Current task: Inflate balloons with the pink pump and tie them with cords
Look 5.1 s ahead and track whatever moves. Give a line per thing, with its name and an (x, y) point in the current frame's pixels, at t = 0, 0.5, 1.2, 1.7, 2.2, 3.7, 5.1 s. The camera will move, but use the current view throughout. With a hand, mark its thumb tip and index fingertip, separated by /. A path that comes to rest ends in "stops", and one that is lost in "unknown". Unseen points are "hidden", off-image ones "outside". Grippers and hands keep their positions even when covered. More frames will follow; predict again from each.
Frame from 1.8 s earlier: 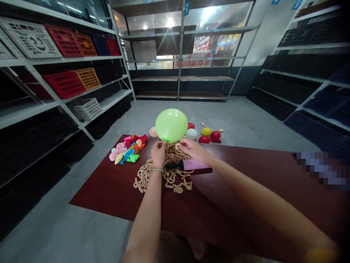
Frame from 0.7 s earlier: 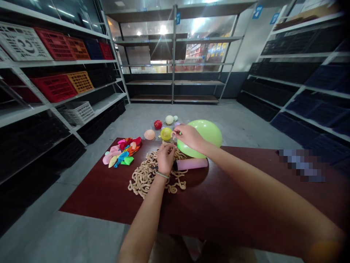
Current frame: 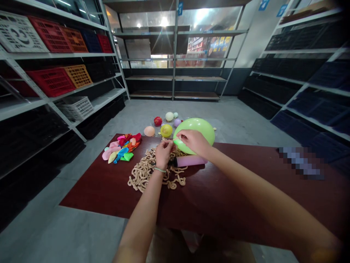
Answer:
light green balloon: (195, 134) (179, 123) (180, 120) (198, 132) (186, 131) (194, 136) (196, 135)
short beige cord: (175, 140) (177, 142) (178, 144) (179, 143) (185, 140) (188, 144) (183, 147)
left hand: (173, 142)/(173, 143) (171, 140)/(170, 143) (174, 143)/(173, 145) (178, 143)/(176, 146) (180, 143)/(177, 141) (187, 147)/(186, 150) (183, 144)/(185, 151)
right hand: (181, 137)/(178, 139) (182, 137)/(183, 138) (181, 139)/(183, 142) (184, 138)/(184, 138) (194, 136)/(193, 135) (187, 133)/(185, 131) (188, 140)/(189, 143)

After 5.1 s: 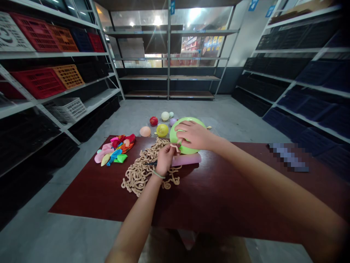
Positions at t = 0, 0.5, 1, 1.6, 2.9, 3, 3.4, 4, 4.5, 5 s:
light green balloon: (188, 134) (178, 128) (184, 131) (187, 132) (182, 133) (182, 133) (182, 132) (180, 126) (200, 124) (222, 76)
short beige cord: (176, 147) (171, 146) (174, 146) (176, 152) (173, 150) (173, 151) (172, 147) (172, 150) (196, 158) hidden
left hand: (176, 144)/(178, 151) (174, 144)/(176, 145) (176, 145)/(175, 145) (179, 153)/(176, 149) (175, 149)/(175, 146) (175, 148)/(175, 145) (173, 144)/(172, 145) (178, 146)/(178, 147) (200, 156)/(201, 156) (180, 138)/(178, 133)
right hand: (181, 140)/(181, 142) (180, 143)/(179, 140) (183, 145)/(183, 147) (180, 144)/(181, 147) (180, 144)/(179, 147) (180, 144)/(180, 146) (187, 143)/(185, 143) (193, 143)/(195, 133) (212, 136)/(224, 125) (213, 119)/(219, 110)

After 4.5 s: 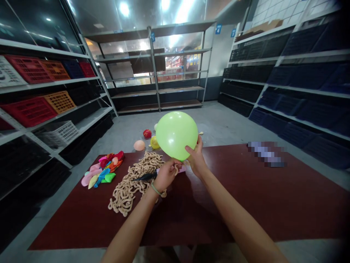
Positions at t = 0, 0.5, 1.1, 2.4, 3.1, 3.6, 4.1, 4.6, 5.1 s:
light green balloon: (177, 135) (190, 93) (179, 120) hidden hidden hidden hidden hidden hidden
light green balloon: (109, 178) (109, 178) (109, 178) (127, 162) (161, 163) (173, 165) (166, 159) (148, 158) (125, 158)
pink hand pump: (178, 169) (178, 169) (178, 169) (178, 169) (178, 169) (178, 169) (178, 169) (169, 172) (177, 166)
left hand: (180, 166)/(182, 165) (160, 150)/(159, 146) (143, 157)/(145, 156) (125, 159)/(125, 158) (159, 162)/(156, 162) (161, 161)/(159, 162) (165, 161)/(172, 161) (153, 158)/(155, 158) (129, 157)/(130, 155)
right hand: (186, 146)/(199, 134) (189, 129)/(194, 121) (173, 175)/(167, 166) (172, 175)/(167, 165) (167, 173)/(165, 168) (178, 165)/(178, 165) (173, 170)/(173, 169) (170, 175)/(168, 166) (177, 174)/(175, 164)

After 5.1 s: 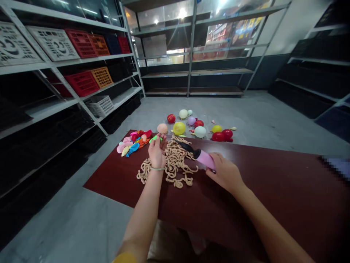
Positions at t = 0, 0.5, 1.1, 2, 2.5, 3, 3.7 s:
light green balloon: (156, 137) (157, 140) (164, 141) (164, 124) (142, 116) (142, 113) (142, 110)
pink hand pump: (203, 157) (197, 161) (194, 161) (194, 162) (191, 164) stops
left hand: (160, 137)/(160, 135) (164, 138)/(164, 135) (169, 139)/(172, 140) (170, 133)/(174, 140) (153, 121)/(157, 128) unknown
right hand: (208, 167)/(207, 155) (203, 169)/(200, 155) (199, 168)/(196, 154) (197, 172)/(197, 161) (198, 172)/(197, 162) (194, 174)/(194, 162) (194, 174)/(195, 163)

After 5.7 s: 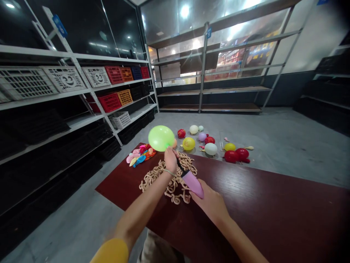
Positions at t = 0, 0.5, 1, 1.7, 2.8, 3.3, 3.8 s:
light green balloon: (161, 138) (150, 123) (164, 123) (155, 121) hidden (173, 130) (153, 137)
left hand: (170, 145)/(173, 151) (164, 134)/(166, 138) (167, 134)/(168, 138) (168, 132)/(170, 137) unknown

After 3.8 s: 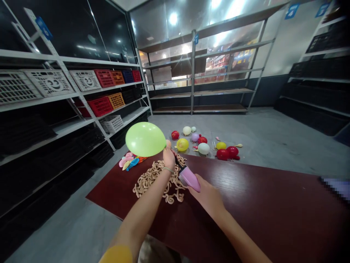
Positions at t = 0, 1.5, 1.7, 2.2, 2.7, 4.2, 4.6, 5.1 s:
light green balloon: (145, 140) (161, 128) (148, 128) (159, 132) (133, 133) (190, 137) (191, 131) (184, 132)
left hand: (169, 145)/(171, 149) (167, 143)/(169, 148) (159, 139)/(162, 142) (166, 146)/(169, 151) (153, 145)/(155, 149) (176, 161)/(175, 168) (171, 156)/(173, 162) (172, 158)/(172, 160)
right hand: (191, 186)/(193, 176) (189, 187)/(190, 179) (188, 188)/(190, 178) (190, 186)/(192, 174) (196, 183)/(191, 172) (181, 154)/(172, 152) (183, 153)/(168, 150) (180, 154)/(164, 152)

